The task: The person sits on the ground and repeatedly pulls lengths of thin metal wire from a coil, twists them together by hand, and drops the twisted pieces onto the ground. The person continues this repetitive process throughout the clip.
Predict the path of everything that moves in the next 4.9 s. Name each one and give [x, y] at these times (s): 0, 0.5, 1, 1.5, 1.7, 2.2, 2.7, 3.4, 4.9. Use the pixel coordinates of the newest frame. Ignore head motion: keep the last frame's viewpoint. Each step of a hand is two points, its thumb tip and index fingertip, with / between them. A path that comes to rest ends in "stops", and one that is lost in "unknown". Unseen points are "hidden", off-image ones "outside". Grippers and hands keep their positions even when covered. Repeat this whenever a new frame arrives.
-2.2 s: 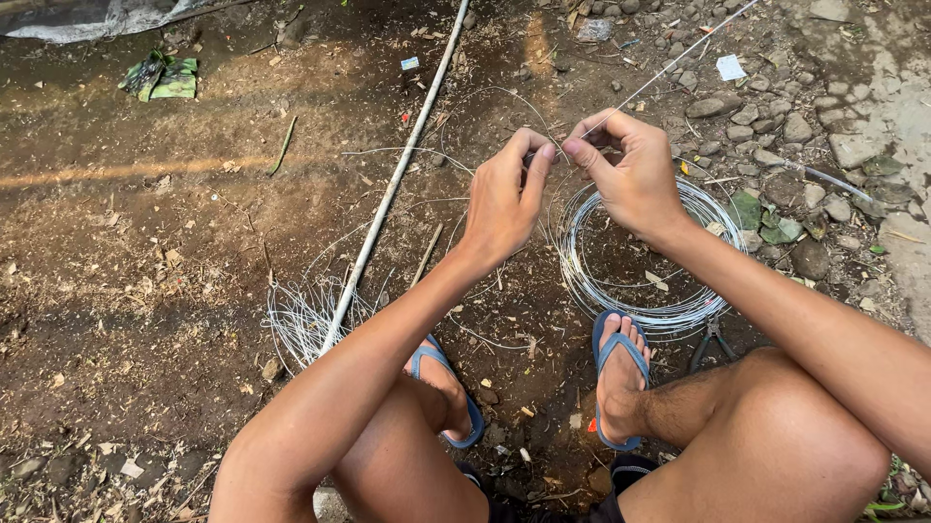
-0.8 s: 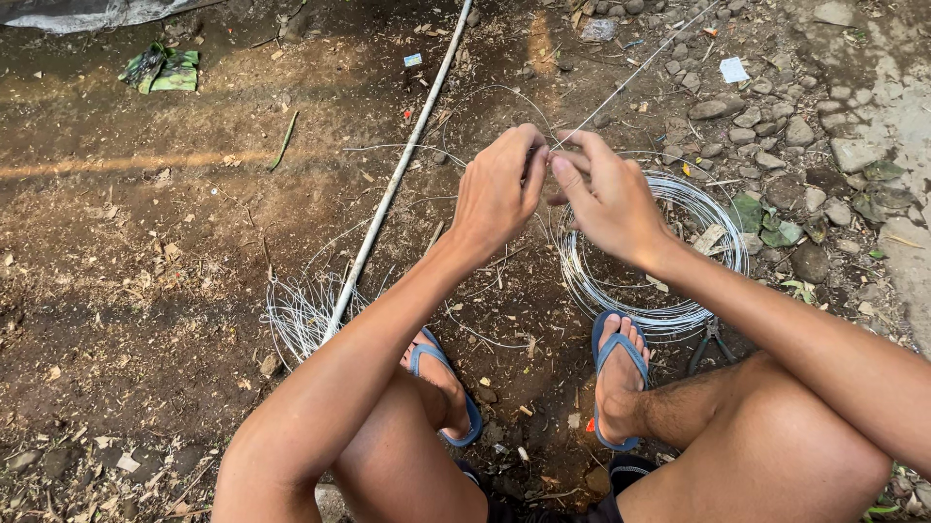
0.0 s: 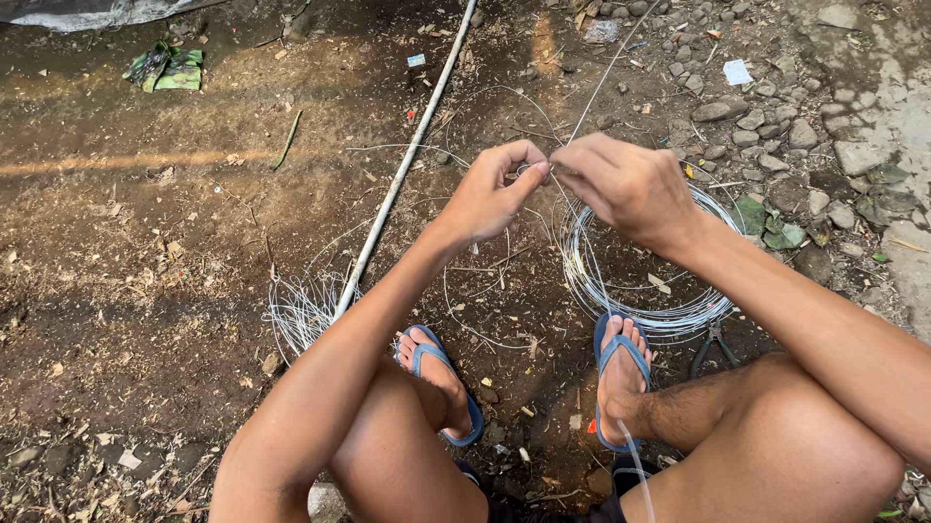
thin twisted metal wire: [553, 164] [554, 174] [555, 165] [538, 167] [547, 178] [555, 166] [529, 152] [553, 167] [548, 170]
left hand: [546, 169]/[544, 180] [551, 169]/[551, 182] [549, 162]/[543, 164] [531, 162]/[532, 177] [541, 168]/[542, 186] [546, 159]/[545, 166] [517, 145]/[522, 158] [547, 157]/[553, 176] [545, 158]/[541, 166]
right hand: [566, 178]/[562, 157] [563, 181]/[562, 166] [564, 171]/[565, 167] [555, 177]/[562, 167] [560, 184]/[557, 171] [559, 173]/[566, 166] [563, 174]/[563, 173] [562, 177]/[563, 161] [557, 174]/[544, 183]

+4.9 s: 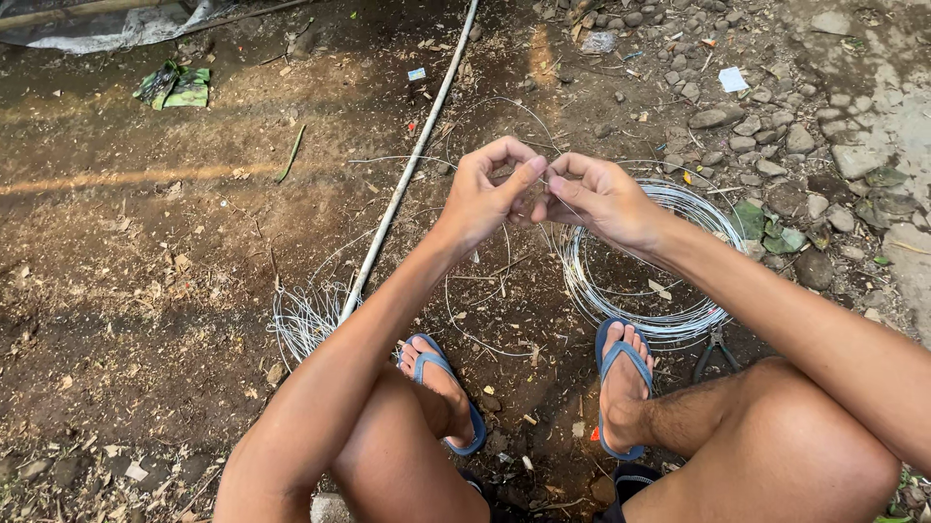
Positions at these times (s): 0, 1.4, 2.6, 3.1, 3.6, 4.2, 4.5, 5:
thin twisted metal wire: [547, 174] [442, 185] [493, 158] [291, 270] [330, 396] hidden hidden hidden
left hand: [543, 163]/[540, 171] [320, 126]/[319, 149] [454, 94]/[475, 100] [303, 283]/[309, 288] [338, 374]/[313, 381] [458, 322]/[447, 307] [449, 311]/[436, 312] [450, 315]/[440, 319]
right hand: [556, 179]/[543, 187] [583, 220]/[558, 200] [504, 192]/[494, 209] [558, 255]/[558, 259] [603, 258]/[598, 261] [589, 246]/[591, 244] [604, 246]/[606, 242] [591, 248]/[598, 245]

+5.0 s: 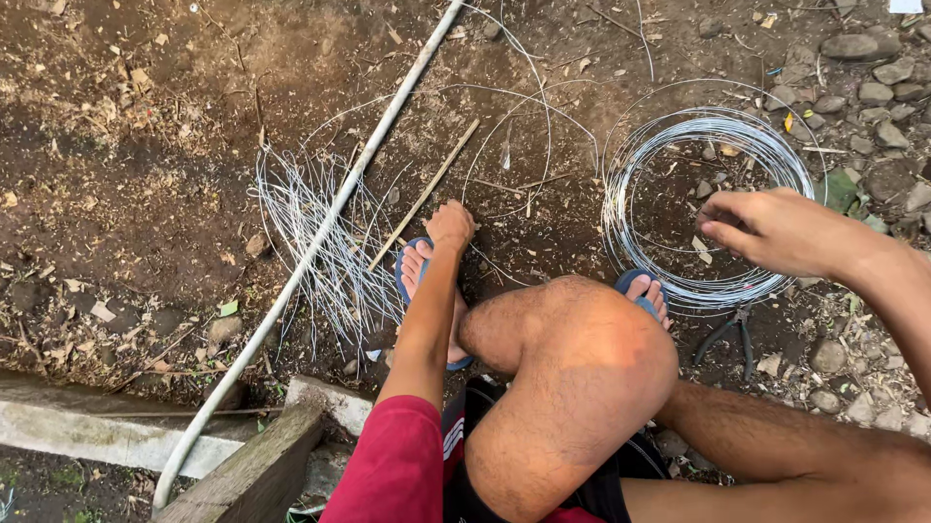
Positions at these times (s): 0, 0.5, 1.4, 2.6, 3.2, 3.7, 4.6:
thin curved metal wire: [464, 193] [469, 188] [498, 140] [679, 162] [648, 270] [632, 293] [665, 283]
left hand: [468, 212]/[455, 214] [472, 213]/[458, 210] [498, 156]/[491, 152] [542, 106]/[534, 100] [581, 89]/[569, 67] [589, 125]/[596, 128] [631, 227]/[624, 236]
right hand: [701, 232]/[707, 221] [692, 229]/[699, 219] [699, 209]/[703, 193] outside outside [861, 117]/[828, 141] outside/[830, 134]

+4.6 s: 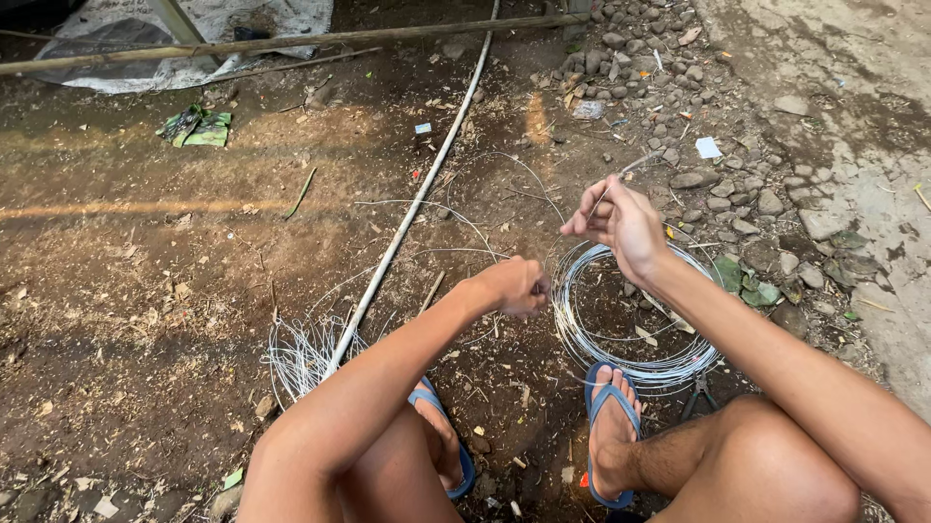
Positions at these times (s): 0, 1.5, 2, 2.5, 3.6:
thin curved metal wire: [560, 312] [558, 220] [550, 225] [550, 228] [536, 268]
left hand: [540, 297]/[539, 306] [550, 206]/[562, 201] [543, 209]/[555, 204] [543, 212]/[551, 215] [524, 272]/[515, 274]
right hand: [620, 175]/[589, 205] [547, 232]/[544, 247] [543, 237]/[545, 258] [543, 245]/[557, 267] [551, 273]/[552, 266]

